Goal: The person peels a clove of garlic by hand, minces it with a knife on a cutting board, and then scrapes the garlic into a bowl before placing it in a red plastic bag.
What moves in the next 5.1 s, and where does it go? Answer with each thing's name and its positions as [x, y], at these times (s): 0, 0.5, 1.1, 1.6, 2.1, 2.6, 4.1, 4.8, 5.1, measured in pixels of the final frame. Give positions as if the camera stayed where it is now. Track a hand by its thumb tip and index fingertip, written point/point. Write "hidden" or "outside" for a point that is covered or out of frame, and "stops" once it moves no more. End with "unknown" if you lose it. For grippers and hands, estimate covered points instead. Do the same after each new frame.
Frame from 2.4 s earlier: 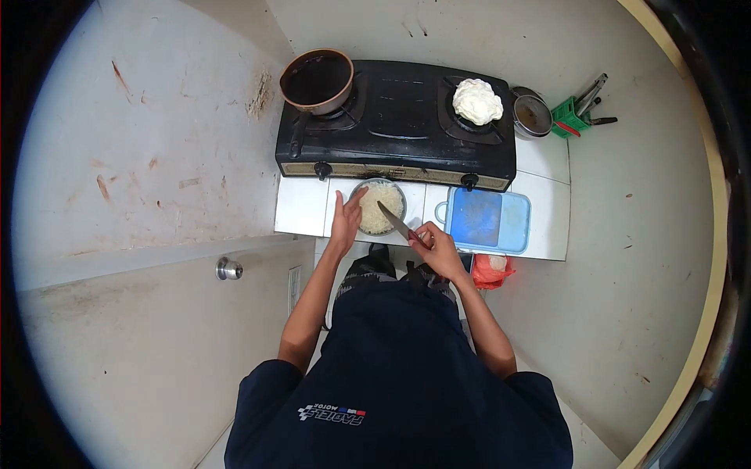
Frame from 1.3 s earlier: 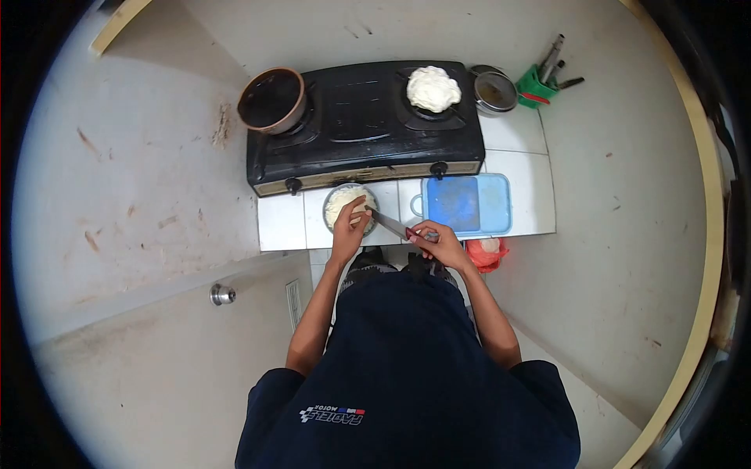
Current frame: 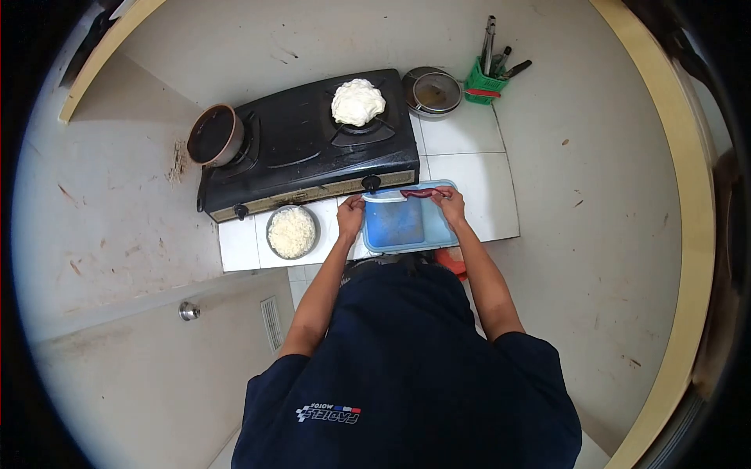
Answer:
gray bowl: [292, 232] [292, 232] [292, 232] [296, 236] [338, 286] [403, 330] [454, 272] [458, 268] [461, 261]
red plastic bag: [452, 263] [452, 263] [452, 263] [452, 263] [452, 263] [452, 263] [469, 258] [461, 259] [456, 261]
left hand: [362, 202]/[360, 197] [350, 217]/[349, 208] [251, 243]/[254, 238] [267, 236]/[271, 230] [310, 280]/[311, 271] [386, 315]/[387, 311] [463, 255]/[463, 255] [461, 249]/[463, 250] [455, 243]/[454, 242]
right hand: [433, 193]/[434, 188] [436, 196]/[440, 189] [326, 237]/[325, 231] [316, 246]/[319, 229] [356, 303]/[366, 271] [413, 347]/[423, 328] [456, 287]/[463, 281] [458, 275]/[470, 274] [460, 268]/[473, 267]

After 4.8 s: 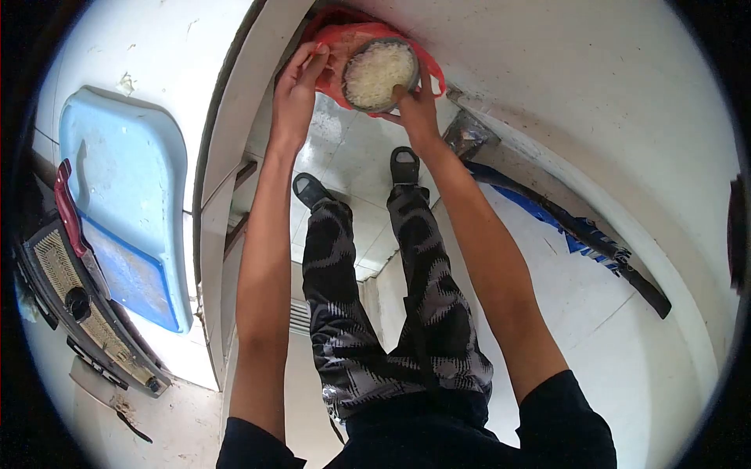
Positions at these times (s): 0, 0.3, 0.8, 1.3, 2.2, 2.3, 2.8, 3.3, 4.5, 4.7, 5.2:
gray bowl: [380, 75] [376, 56] [365, 66] [385, 65] [387, 65] [388, 67] [388, 54] [353, 72] [385, 60] [369, 56] [374, 64]
red plastic bag: [361, 61] [360, 70] [367, 67] [365, 69] [365, 56] [370, 56] [367, 56] [379, 50] [365, 58] stops
left hand: [325, 55]/[335, 50] [300, 59]/[311, 52] [315, 53]/[335, 52] [284, 52]/[310, 43] [295, 52]/[320, 45] [297, 52]/[323, 45] [291, 52]/[324, 44] [294, 53]/[330, 46] [284, 54]/[309, 44] [290, 55]/[311, 46] [284, 56]/[300, 42]
right hand: [394, 91]/[417, 61] [386, 69]/[409, 43] [356, 82]/[383, 41] [377, 92]/[403, 50] [371, 97]/[383, 47] [373, 97]/[380, 46] [377, 90]/[378, 38] [349, 106]/[334, 58] [365, 90]/[378, 42] [350, 77]/[365, 35] [361, 97]/[369, 49]

